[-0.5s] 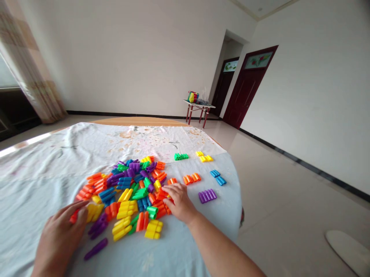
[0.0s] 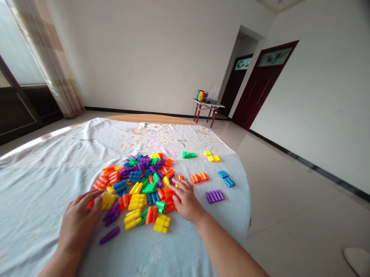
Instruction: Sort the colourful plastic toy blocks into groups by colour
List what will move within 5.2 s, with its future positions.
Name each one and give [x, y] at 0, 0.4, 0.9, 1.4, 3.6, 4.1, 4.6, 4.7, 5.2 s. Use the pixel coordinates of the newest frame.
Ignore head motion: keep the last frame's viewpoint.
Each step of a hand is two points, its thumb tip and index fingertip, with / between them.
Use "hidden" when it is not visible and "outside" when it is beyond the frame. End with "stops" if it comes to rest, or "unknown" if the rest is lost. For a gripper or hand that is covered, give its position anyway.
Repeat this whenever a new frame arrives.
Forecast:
orange toy block: [169, 193] [169, 194] [200, 169] [202, 174] [196, 176] stops
right hand: [175, 197]/[168, 186] [165, 198]/[170, 189] [204, 176]/[199, 165] [205, 179]/[198, 169] [192, 191]/[189, 188] [179, 191]/[173, 190] [183, 189]/[179, 183] [182, 190]/[177, 183] [196, 191]/[192, 187]

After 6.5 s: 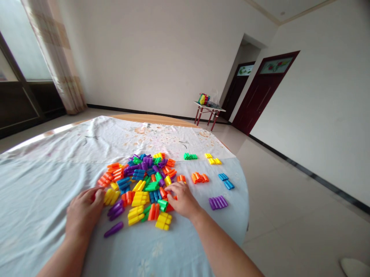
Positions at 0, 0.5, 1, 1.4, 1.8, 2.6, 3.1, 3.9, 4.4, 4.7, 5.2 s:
orange toy block: [179, 203] [178, 204] [179, 205] [178, 206] [178, 206] [178, 206] [185, 201] [204, 188] stops
orange toy block: [182, 178] [182, 178] [182, 178] [181, 178] [180, 177] [176, 190] stops
right hand: [171, 195]/[165, 192] [170, 217]/[167, 199] [178, 214]/[170, 200] [181, 178]/[180, 174] [180, 181]/[177, 171] [182, 194]/[178, 181] [188, 208]/[184, 196] [207, 192]/[202, 186] [217, 211]/[213, 194] [215, 214]/[209, 198] [189, 199]/[187, 194]

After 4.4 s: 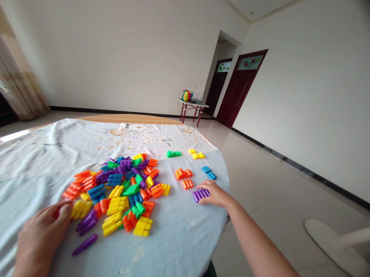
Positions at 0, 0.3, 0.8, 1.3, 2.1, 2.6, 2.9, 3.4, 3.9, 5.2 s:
purple toy block: [125, 165] [125, 165] [125, 165] [125, 165] [123, 176] [129, 185] [123, 189] [156, 199] [156, 203] [200, 212]
right hand: [201, 204]/[196, 188] [199, 207]/[193, 193] [171, 198]/[169, 192] [143, 189]/[139, 186] [121, 179]/[119, 173] [131, 189]/[127, 183] [122, 194]/[120, 185] [157, 192]/[153, 198] [153, 214]/[151, 198] [177, 181]/[184, 168]

